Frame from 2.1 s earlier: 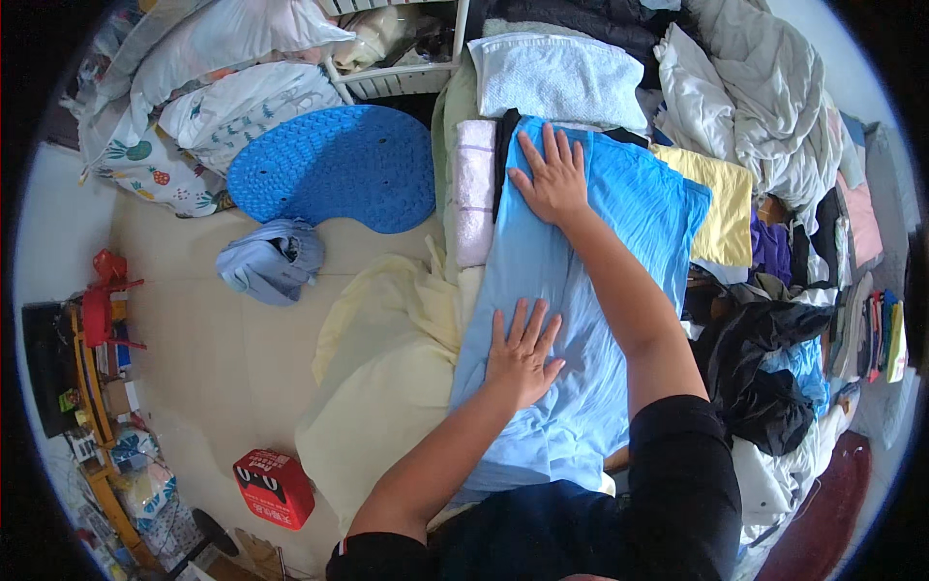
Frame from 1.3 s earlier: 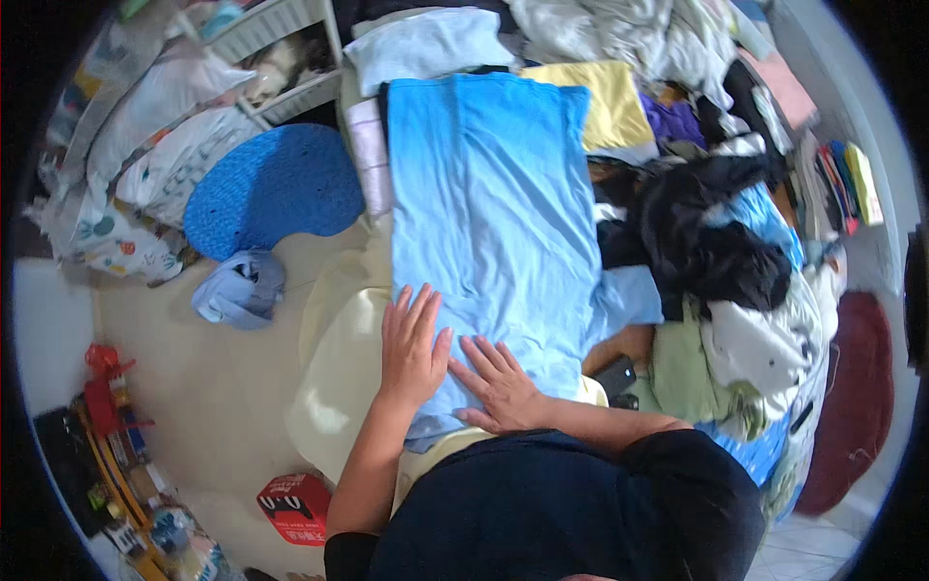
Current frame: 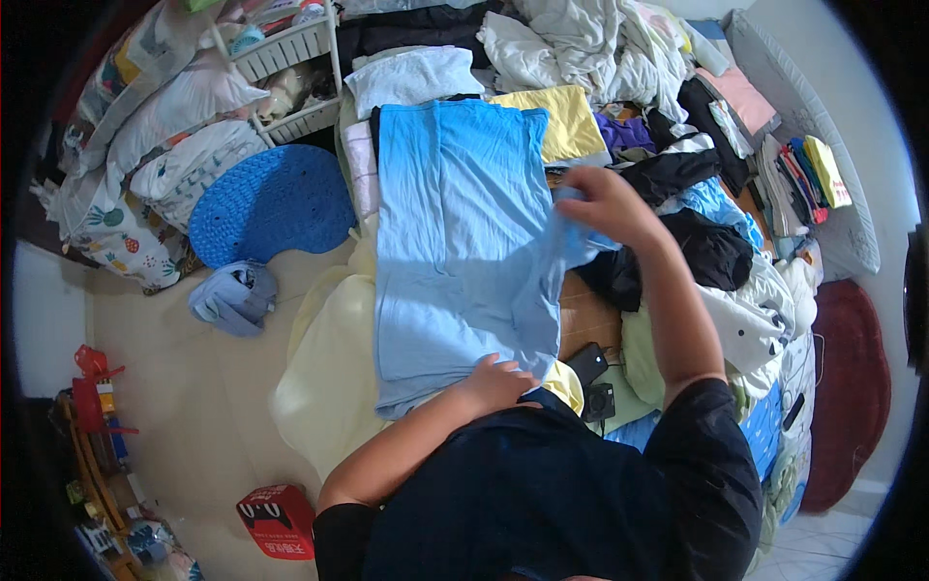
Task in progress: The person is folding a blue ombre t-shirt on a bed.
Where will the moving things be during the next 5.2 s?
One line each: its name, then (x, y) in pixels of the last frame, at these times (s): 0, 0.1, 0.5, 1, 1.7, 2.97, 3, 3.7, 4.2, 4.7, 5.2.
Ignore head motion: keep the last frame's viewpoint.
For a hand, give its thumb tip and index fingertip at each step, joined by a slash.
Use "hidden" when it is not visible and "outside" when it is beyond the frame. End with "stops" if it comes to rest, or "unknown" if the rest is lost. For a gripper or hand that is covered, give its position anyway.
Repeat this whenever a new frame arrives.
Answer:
blue ombre t-shirt: (464, 254) (463, 256) (452, 245) (453, 248) stops
left hand: (535, 412)/(533, 383) (534, 413)/(535, 390) (463, 376)/(466, 357) (430, 299)/(435, 290) (433, 336)/(440, 326) (461, 332)/(466, 322) (462, 333)/(467, 323) (444, 347)/(447, 338) (441, 338)/(442, 332) (447, 352)/(448, 349) (454, 356)/(457, 347)
right hand: (559, 209)/(565, 201) (478, 231)/(477, 215) (474, 294)/(474, 275) (533, 385)/(543, 373) (513, 366)/(518, 348) (487, 327)/(484, 331) (487, 327)/(483, 332) (528, 378)/(542, 354) (537, 381)/(537, 369) (533, 385)/(512, 365) (465, 247)/(460, 239)

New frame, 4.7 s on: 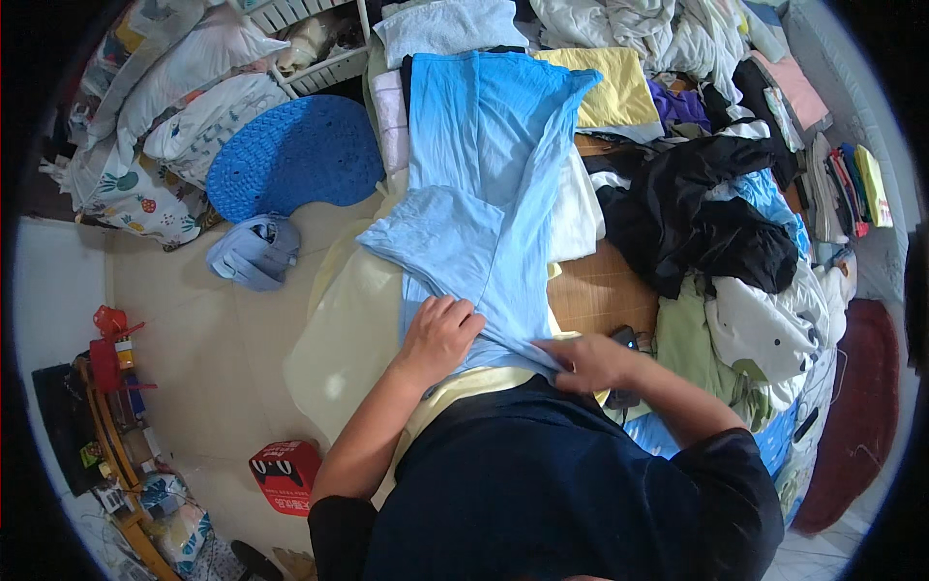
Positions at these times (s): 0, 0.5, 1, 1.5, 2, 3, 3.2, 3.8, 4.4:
blue ombre t-shirt: (480, 211) (480, 213) (476, 209) (471, 215) (474, 213) (473, 210) (478, 202) (468, 190) (475, 189)
left hand: (473, 328)/(475, 326) (480, 334)/(485, 324) (475, 339)/(478, 329) (460, 328)/(468, 314) (451, 340)/(457, 330) (456, 331)/(456, 318) (465, 241)/(460, 217) (445, 255)/(418, 237) (489, 243)/(484, 206)
right hand: (561, 371)/(541, 346) (500, 211)/(496, 202) (466, 229)/(459, 204) (555, 372)/(553, 329) (561, 374)/(538, 345) (559, 326)/(544, 310) (590, 135)/(588, 144) (560, 51)/(563, 55) (516, 110)/(523, 96)

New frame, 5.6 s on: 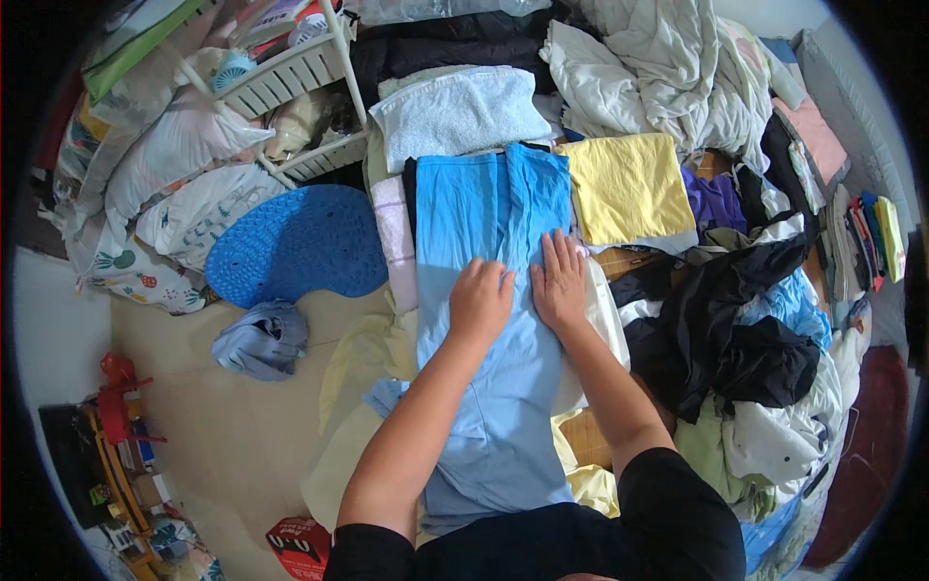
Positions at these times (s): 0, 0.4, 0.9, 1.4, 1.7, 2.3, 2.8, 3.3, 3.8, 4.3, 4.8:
left hand: (512, 274)/(498, 274) (513, 260)/(497, 264) (503, 296)/(487, 297) (508, 301)/(492, 300) (494, 294)/(489, 300) (497, 306)/(480, 281) (490, 333)/(475, 308) (495, 332)/(476, 309) (501, 345)/(475, 312) stops

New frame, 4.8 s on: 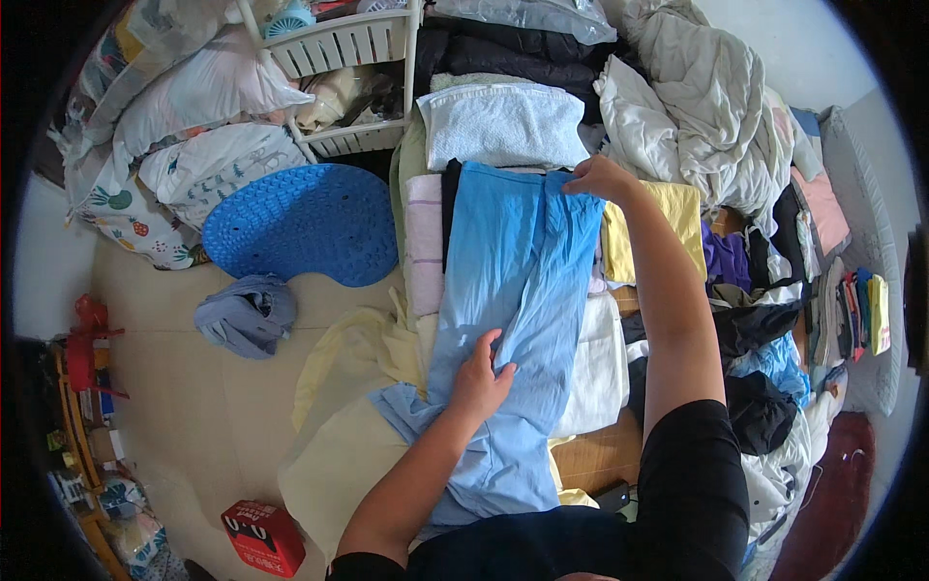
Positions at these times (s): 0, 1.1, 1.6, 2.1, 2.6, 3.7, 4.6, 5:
left hand: (513, 367)/(496, 331) (501, 419)/(473, 407) (504, 440)/(473, 376) (544, 450)/(560, 398) (510, 381)/(496, 347) (503, 397)/(484, 388) (546, 435)/(553, 388) (547, 451)/(571, 399)
right hand: (567, 192)/(579, 189) (538, 159)/(545, 164) (533, 179)/(540, 172) (515, 217)/(529, 182) (542, 212)/(563, 181) (533, 194)/(543, 199) (577, 214)/(586, 205) (586, 188)/(593, 199)

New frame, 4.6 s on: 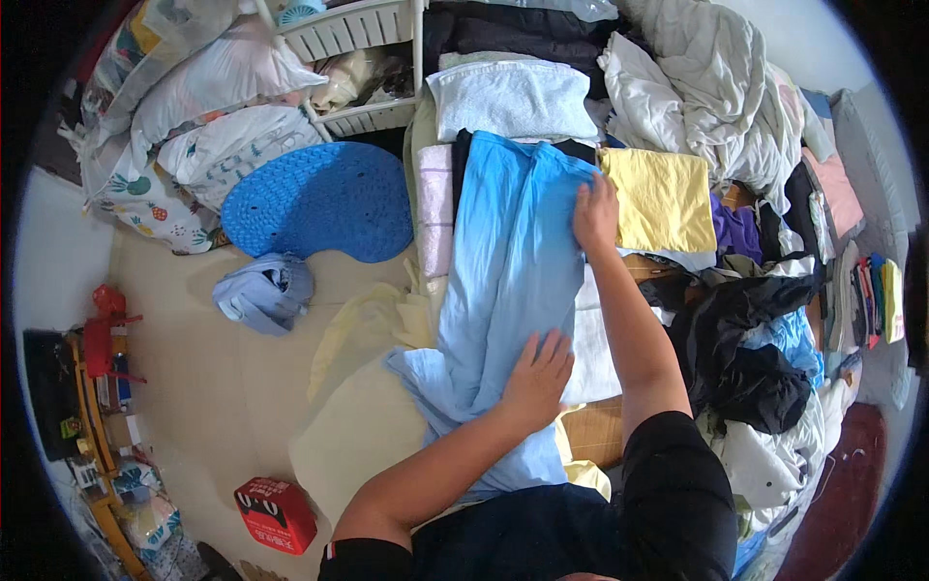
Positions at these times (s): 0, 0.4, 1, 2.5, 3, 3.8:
blue ombre t-shirt: (505, 311) (507, 306) (506, 302) (507, 309) (509, 297) (506, 343)
left hand: (553, 401)/(559, 351) (554, 419)/(578, 365) (576, 394)/(587, 350) (542, 342)/(520, 300) (546, 349)/(523, 305) (427, 351)/(417, 325)
right hand: (579, 182)/(588, 173) (587, 158)/(596, 170) (568, 159)/(589, 144) (557, 250)/(577, 225) (513, 169)/(530, 143) (525, 447)/(542, 405)

